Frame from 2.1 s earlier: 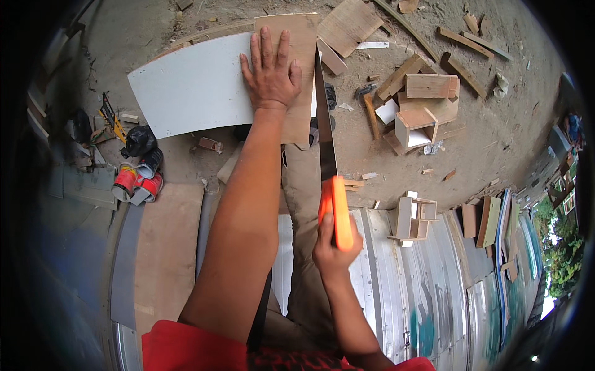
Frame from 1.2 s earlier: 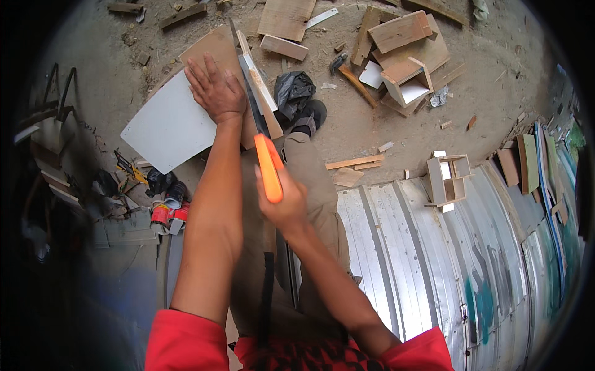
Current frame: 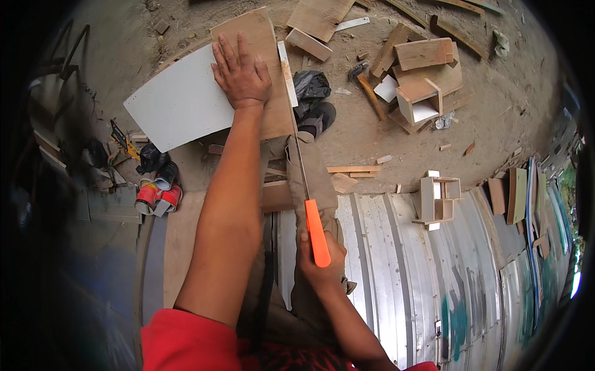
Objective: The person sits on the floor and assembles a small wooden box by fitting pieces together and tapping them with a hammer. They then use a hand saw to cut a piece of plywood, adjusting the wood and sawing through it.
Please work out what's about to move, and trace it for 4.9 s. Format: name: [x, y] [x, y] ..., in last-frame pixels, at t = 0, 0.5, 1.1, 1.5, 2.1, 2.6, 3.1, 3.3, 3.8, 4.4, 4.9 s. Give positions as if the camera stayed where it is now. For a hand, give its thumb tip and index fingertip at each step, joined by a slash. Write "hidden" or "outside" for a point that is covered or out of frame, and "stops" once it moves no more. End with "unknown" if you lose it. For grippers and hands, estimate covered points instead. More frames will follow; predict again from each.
hand saw with orange handle: [308, 192] [306, 188] [283, 39] [362, 83] [342, 162] [321, 158] [296, 146] [306, 199] [303, 171] [298, 173] [297, 175]
left hand: [262, 56]/[243, 32] [268, 55]/[251, 29] [266, 50]/[245, 27] [267, 50]/[248, 25] [266, 58]/[267, 42] [274, 50]/[265, 23] [276, 50]/[269, 24] [275, 54]/[263, 26] stops
right hand: [297, 215]/[306, 209] [300, 218]/[304, 214] [271, 54]/[276, 69] [334, 113]/[334, 128] [328, 198]/[327, 204] [306, 205]/[311, 208] [286, 199]/[292, 200] [295, 234]/[298, 234] [296, 214]/[298, 214] [291, 213]/[293, 214] [290, 217]/[292, 219]

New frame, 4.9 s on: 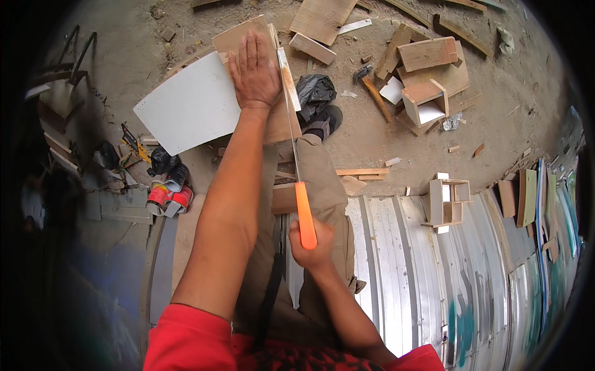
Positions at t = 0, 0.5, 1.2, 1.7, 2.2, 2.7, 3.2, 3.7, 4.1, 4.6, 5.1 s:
hand saw with orange handle: [298, 178] [292, 118] [314, 202] [316, 193] [311, 162] [293, 106] [306, 180] [305, 174] [306, 204] [311, 196] [314, 208]
right hand: [292, 220]/[294, 221] [286, 164]/[289, 170] [307, 237]/[307, 235] [310, 222]/[310, 219] [308, 201]/[309, 203] [289, 156]/[292, 159] [288, 229]/[293, 231] [299, 221]/[304, 225] [301, 240]/[303, 243] [303, 228]/[306, 231] [306, 238]/[307, 237]

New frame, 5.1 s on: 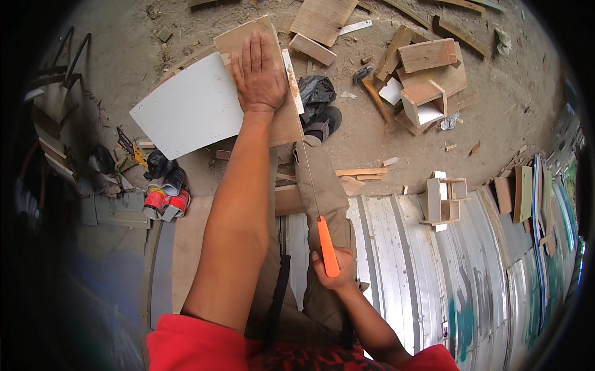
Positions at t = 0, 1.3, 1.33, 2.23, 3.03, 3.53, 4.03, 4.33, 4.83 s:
hand saw with orange handle: [319, 211] [288, 69] [286, 63] [311, 181] [287, 68] [289, 54] [290, 69] [325, 205] [311, 201]
right hand: [312, 241]/[313, 241] [285, 122]/[292, 133] [279, 103]/[287, 115] [309, 232]/[310, 229] [290, 165]/[298, 173] [278, 96]/[286, 108] [282, 105]/[291, 118] [315, 244]/[316, 241] [305, 247]/[308, 247]

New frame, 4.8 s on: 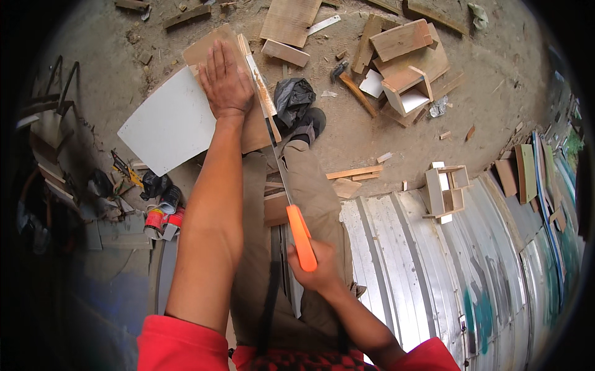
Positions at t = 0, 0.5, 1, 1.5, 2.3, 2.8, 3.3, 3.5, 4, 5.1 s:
hand saw with orange handle: [289, 199] [280, 153] [269, 124] [255, 79] [298, 191] [304, 220] [293, 203] [299, 172] [293, 202] [289, 183]
right hand: [288, 248]/[291, 248] [279, 198]/[289, 207] [264, 172]/[275, 181] [251, 119]/[262, 127] [297, 242]/[303, 250] [299, 262]/[305, 266] [291, 258]/[293, 255] [301, 223]/[305, 224] [293, 254]/[298, 256] [292, 240]/[294, 241]

